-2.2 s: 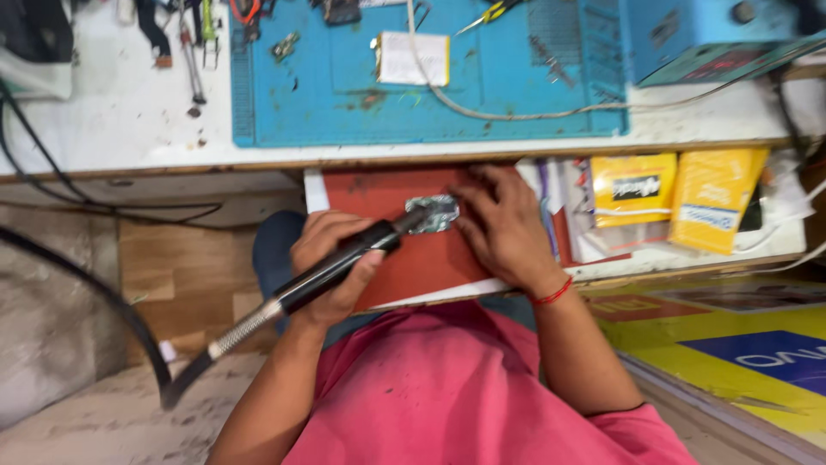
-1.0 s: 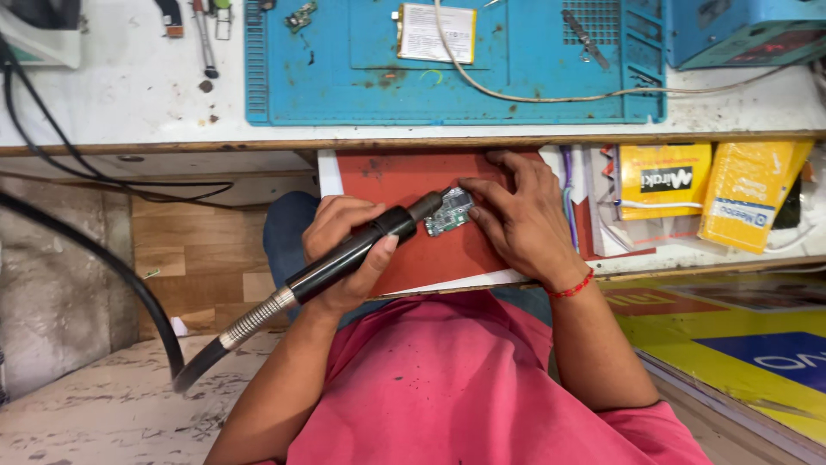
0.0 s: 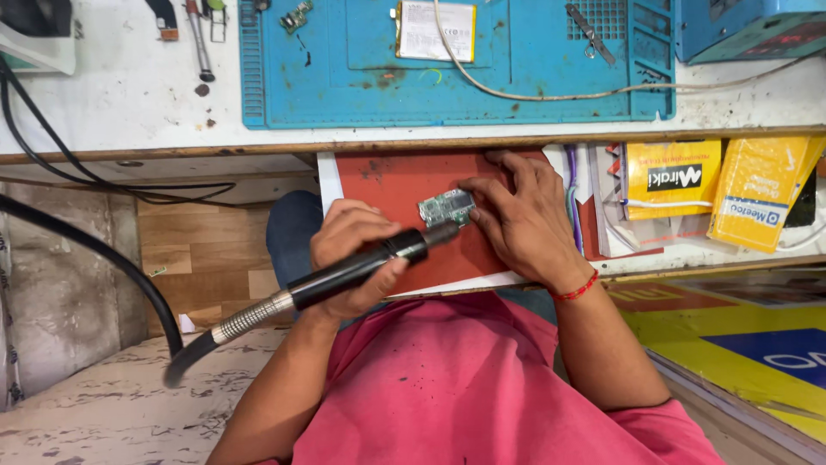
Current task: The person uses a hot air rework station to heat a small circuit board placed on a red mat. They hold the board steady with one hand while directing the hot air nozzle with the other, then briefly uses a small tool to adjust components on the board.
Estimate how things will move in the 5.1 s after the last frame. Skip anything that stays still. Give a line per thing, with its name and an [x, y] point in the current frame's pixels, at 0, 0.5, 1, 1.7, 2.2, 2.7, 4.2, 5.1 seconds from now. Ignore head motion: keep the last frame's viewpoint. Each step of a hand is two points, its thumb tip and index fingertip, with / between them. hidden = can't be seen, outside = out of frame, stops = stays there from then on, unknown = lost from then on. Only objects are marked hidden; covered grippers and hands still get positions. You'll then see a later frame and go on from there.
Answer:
left hand: [407, 258]/[396, 229] [408, 253]/[392, 224] [414, 258]/[397, 224] [409, 253]/[390, 223] [398, 241]/[380, 215] [405, 254]/[388, 225] [378, 243]/[374, 222] [398, 243]/[382, 217]

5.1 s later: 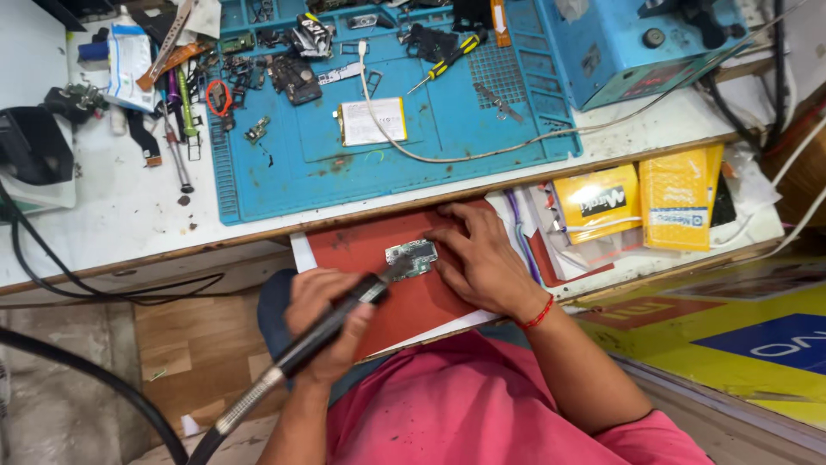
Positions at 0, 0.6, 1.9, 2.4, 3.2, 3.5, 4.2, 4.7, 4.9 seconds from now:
black hot air gun handpiece: [330, 328] [334, 324] [313, 328] [315, 329] [329, 338] [333, 336] [323, 329] stops
left hand: [366, 301]/[349, 279] [374, 304]/[359, 282] [352, 303]/[336, 282] [351, 309]/[341, 289] [364, 317]/[353, 298] [366, 316]/[353, 298] [361, 309]/[349, 292] [357, 300]/[343, 285] [362, 297]/[347, 284]
right hand: [438, 263]/[427, 231] [436, 259]/[428, 232] [435, 268]/[426, 242] [435, 268]/[428, 242] [433, 267]/[423, 240] [431, 265]/[422, 237] [466, 254]/[457, 246] [439, 263]/[425, 235] [434, 266]/[425, 240]

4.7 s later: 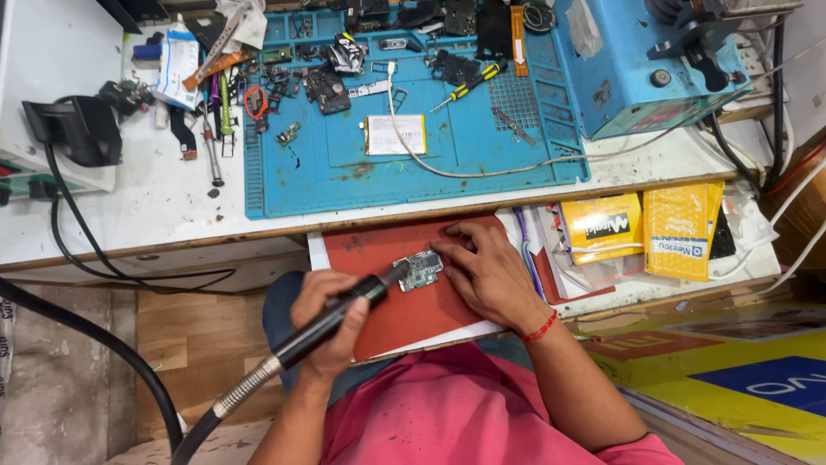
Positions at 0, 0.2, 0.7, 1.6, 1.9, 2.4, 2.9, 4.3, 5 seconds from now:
black hot air gun handpiece: [330, 323] [332, 318] [337, 320] [324, 320] [340, 329] [340, 338] [334, 330] [347, 335] [347, 328]
left hand: [364, 297]/[352, 283] [370, 295]/[356, 282] [374, 302]/[362, 284] [360, 306]/[346, 289] [374, 306]/[357, 287] [379, 315]/[363, 294] [375, 313]/[364, 293] [388, 326]/[374, 297] [391, 322]/[372, 289]

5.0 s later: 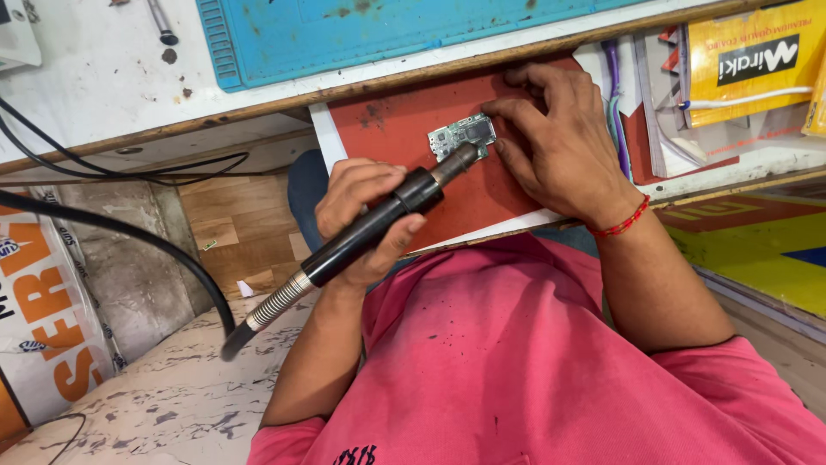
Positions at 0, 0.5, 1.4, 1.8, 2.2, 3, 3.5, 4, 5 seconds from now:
black hot air gun handpiece: [372, 229] [338, 233] [346, 215] [371, 227] [378, 214] [356, 224] [345, 234] [350, 252] [361, 247]
left hand: [425, 220]/[400, 180] [371, 204]/[363, 185] [396, 196]/[377, 174] [418, 212]/[397, 181] [427, 197]/[401, 164] [394, 196]/[383, 176] [389, 214]/[377, 194] [400, 244]/[378, 207] [409, 235]/[387, 205]

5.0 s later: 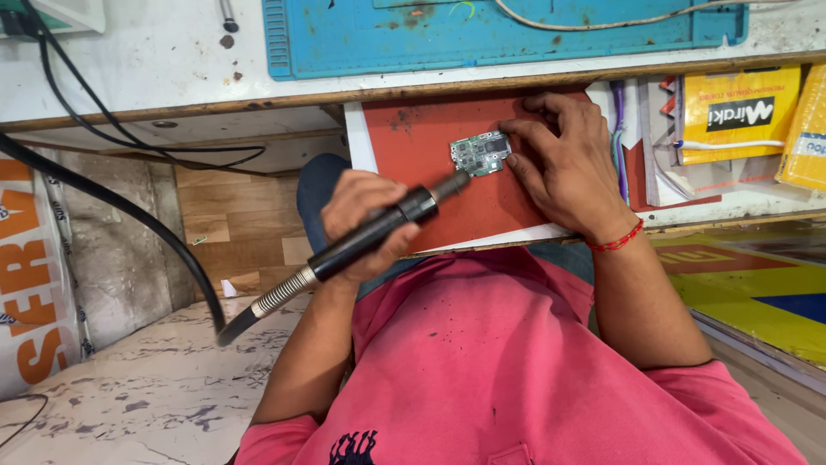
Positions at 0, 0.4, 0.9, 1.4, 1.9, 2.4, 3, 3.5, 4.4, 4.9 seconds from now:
black hot air gun handpiece: [373, 235] [377, 219] [388, 223] [385, 210] [395, 219] [394, 227] [391, 224] [373, 268] [46, 39] [47, 18]
small green circuit board: [480, 154] [483, 153] [479, 151] [483, 156] [482, 153] [482, 157] [480, 156] [455, 150] stops
left hand: [421, 228]/[402, 198] [422, 213]/[406, 186] [434, 220]/[418, 184] [428, 199]/[403, 167] [440, 223]/[419, 189] [440, 226]/[424, 190] [441, 221]/[422, 185] [439, 243]/[423, 208] [0, 31]/outside [37, 33]/[77, 11]
right hand: [509, 158]/[507, 125] [510, 159]/[505, 126] [510, 157]/[505, 124] [513, 159]/[504, 126] [514, 160]/[508, 126] [511, 163]/[505, 127] [510, 165]/[503, 129] [461, 238]/[450, 187] [574, 175]/[587, 155] [679, 107]/[698, 107]

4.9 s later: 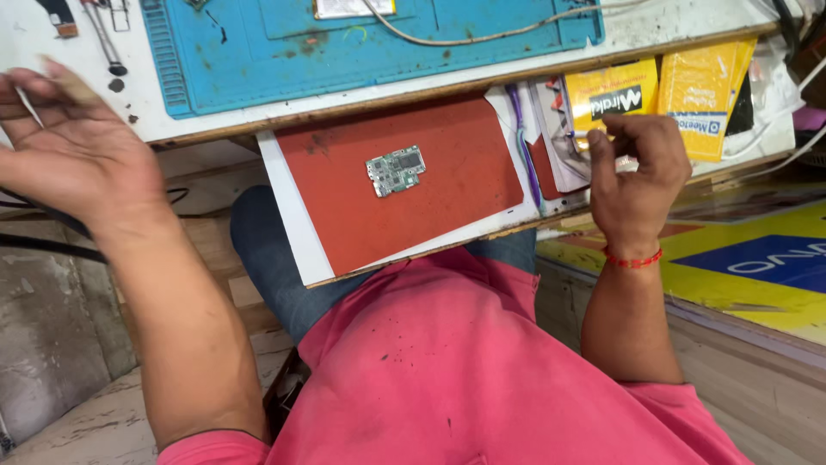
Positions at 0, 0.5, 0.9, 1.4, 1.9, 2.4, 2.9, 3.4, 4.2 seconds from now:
small green circuit board: [395, 171] [418, 186] [419, 182] [419, 186] [414, 186] [414, 192] stops
purple toothbrush: [525, 149] [525, 149] [531, 164] [530, 172] [464, 196] [428, 209] [439, 191] [435, 217] [443, 186]
left hand: outside/[25, 93] [425, 215]/[408, 176] [426, 207]/[407, 174] [427, 208]/[408, 178] [427, 209]/[406, 177] [422, 215]/[400, 180] [414, 221]/[391, 188] stops
right hand: [592, 131]/[607, 131] [537, 145]/[551, 133] [545, 193]/[561, 193] [539, 189]/[552, 168] [505, 223]/[498, 194] [488, 236]/[446, 198] [490, 220]/[455, 185] [489, 240]/[443, 205] [491, 216]/[461, 181]

